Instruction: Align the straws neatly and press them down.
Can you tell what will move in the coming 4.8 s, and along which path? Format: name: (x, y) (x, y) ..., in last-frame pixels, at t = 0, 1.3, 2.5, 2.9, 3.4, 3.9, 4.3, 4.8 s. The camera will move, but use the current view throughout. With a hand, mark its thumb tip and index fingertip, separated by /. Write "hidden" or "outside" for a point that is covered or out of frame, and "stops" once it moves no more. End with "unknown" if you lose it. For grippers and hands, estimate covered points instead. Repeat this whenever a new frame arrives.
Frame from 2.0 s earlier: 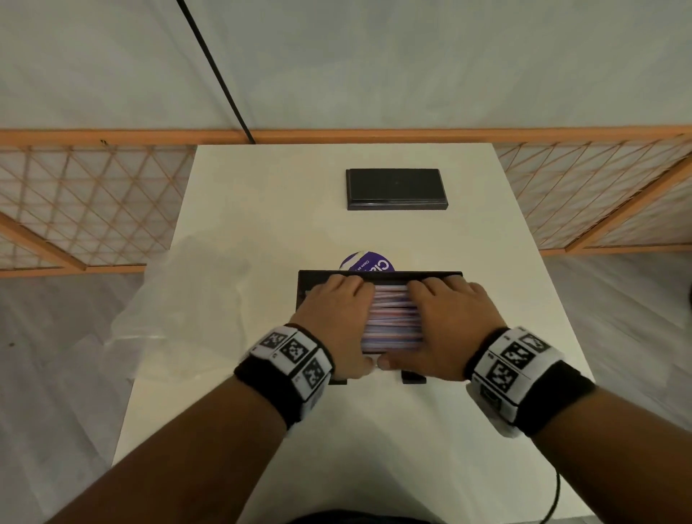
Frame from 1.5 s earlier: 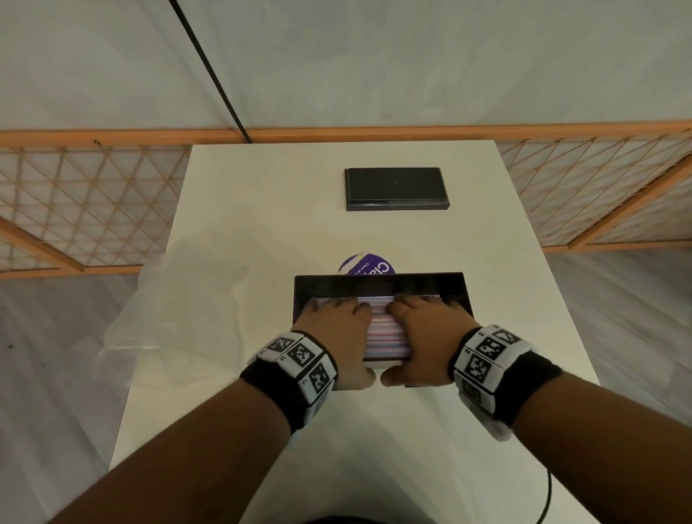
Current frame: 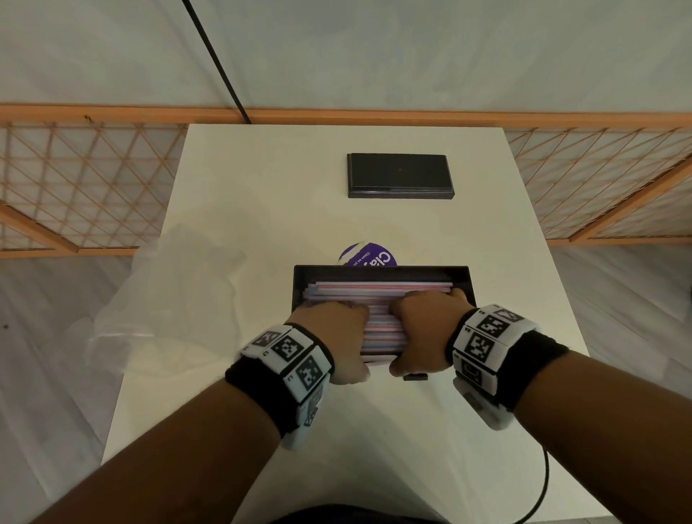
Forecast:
left hand: (369, 369)/(365, 324) (369, 362)/(361, 329) (367, 362)/(361, 325) (369, 359)/(363, 322) (368, 363)/(360, 337) (365, 351)/(362, 316) (366, 357)/(357, 334) (362, 359)/(355, 338)
right hand: (393, 367)/(407, 338) (393, 369)/(398, 335) (392, 364)/(395, 332) (392, 363)/(398, 335) (392, 365)/(398, 346) (394, 362)/(397, 329) (395, 361)/(407, 347) (389, 363)/(392, 331)

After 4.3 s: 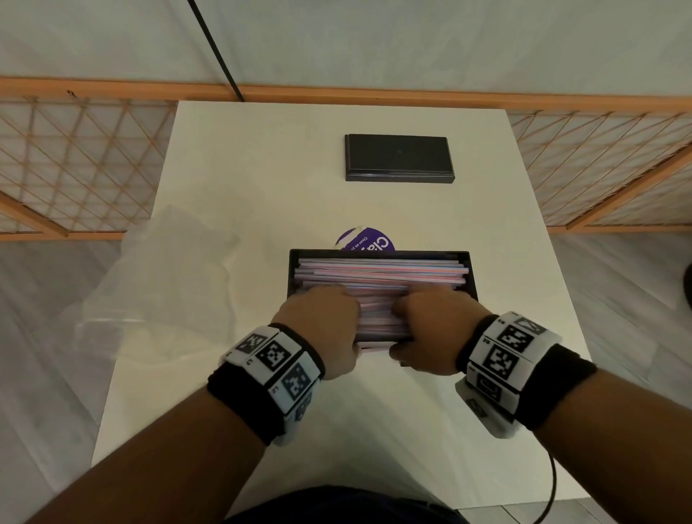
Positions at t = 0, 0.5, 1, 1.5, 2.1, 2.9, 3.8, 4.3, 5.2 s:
left hand: (363, 343)/(354, 320) (359, 345)/(352, 324) (362, 352)/(351, 320) (362, 357)/(353, 337) (353, 339)/(358, 321) (281, 241)/(299, 229) (298, 258)/(288, 229) (254, 313)/(302, 331) (317, 366)/(316, 364)
right hand: (392, 347)/(404, 334) (386, 349)/(390, 317) (385, 361)/(394, 333) (401, 359)/(412, 351) (408, 344)/(410, 340) (343, 354)/(374, 267) (461, 301)/(467, 294) (423, 384)/(423, 368) (416, 356)/(417, 357)

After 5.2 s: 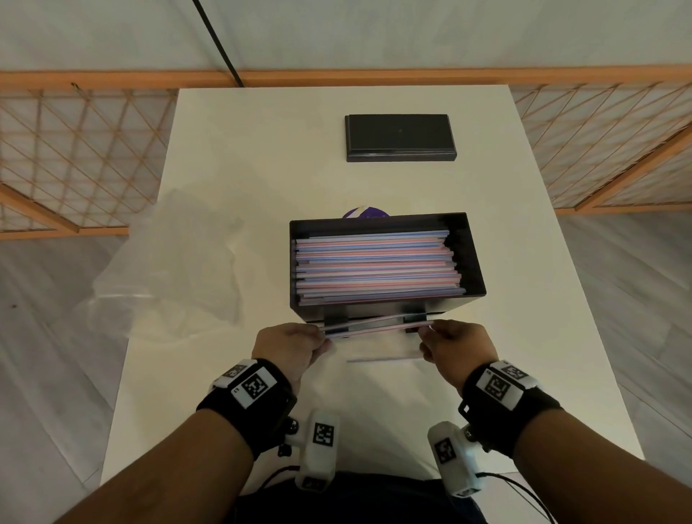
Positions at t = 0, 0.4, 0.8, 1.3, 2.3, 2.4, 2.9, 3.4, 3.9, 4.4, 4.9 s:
black straw dispenser box: (385, 270) (385, 270) (385, 270) (385, 270) (380, 268) (380, 268) (384, 268) (381, 265) (376, 222) (378, 256) (376, 257)
pile of pink and blue straws: (377, 267) (377, 267) (377, 267) (377, 267) (370, 266) (370, 266) (380, 266) (379, 263) (372, 224) (376, 257) (373, 255)
small bunch of pink straws: (376, 326) (375, 324) (375, 329) (390, 357) hidden hidden hidden hidden hidden hidden hidden
single pale striped straw: (389, 359) (389, 359) (388, 368) (371, 271) hidden hidden hidden hidden hidden hidden hidden
left hand: (323, 341)/(321, 338) (327, 328)/(322, 328) (322, 330)/(321, 327) (325, 346)/(324, 344) (287, 211)/(284, 216) (290, 212)/(280, 218) (299, 222)/(294, 230) (289, 225)/(315, 243) (252, 171)/(301, 207) (293, 214)/(300, 240) (323, 187)/(347, 226)
right hand: (420, 328)/(422, 330) (406, 370)/(412, 348) (425, 406)/(417, 394) (412, 278)/(419, 290) (408, 255)/(391, 239) (423, 245)/(412, 230) (390, 317)/(402, 292) (466, 251)/(468, 278) (471, 196)/(477, 229) (455, 249)/(457, 251) (396, 217)/(394, 236)

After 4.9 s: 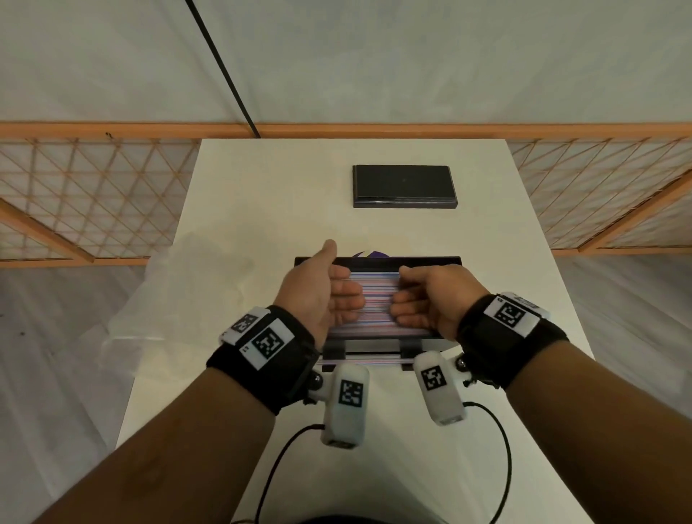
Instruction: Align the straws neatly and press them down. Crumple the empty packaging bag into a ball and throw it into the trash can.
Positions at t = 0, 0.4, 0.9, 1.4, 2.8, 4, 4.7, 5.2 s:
clear plastic packaging bag: (180, 305) (180, 305) (180, 305) (180, 305) (180, 305) (145, 290) (306, 204) (378, 203)
left hand: (331, 240)/(352, 276) (347, 251)/(352, 283) (332, 241)/(341, 267) (334, 245)/(340, 267) (241, 248)/(284, 245) (213, 252)/(141, 233) (278, 226)/(285, 250) (396, 280)/(377, 181)
right hand: (398, 268)/(397, 286) (394, 266)/(394, 274) (399, 279)/(400, 286) (392, 282)/(389, 282) (399, 333)/(393, 328) (381, 290)/(383, 294) (323, 273)/(361, 140) (388, 208)/(377, 223)

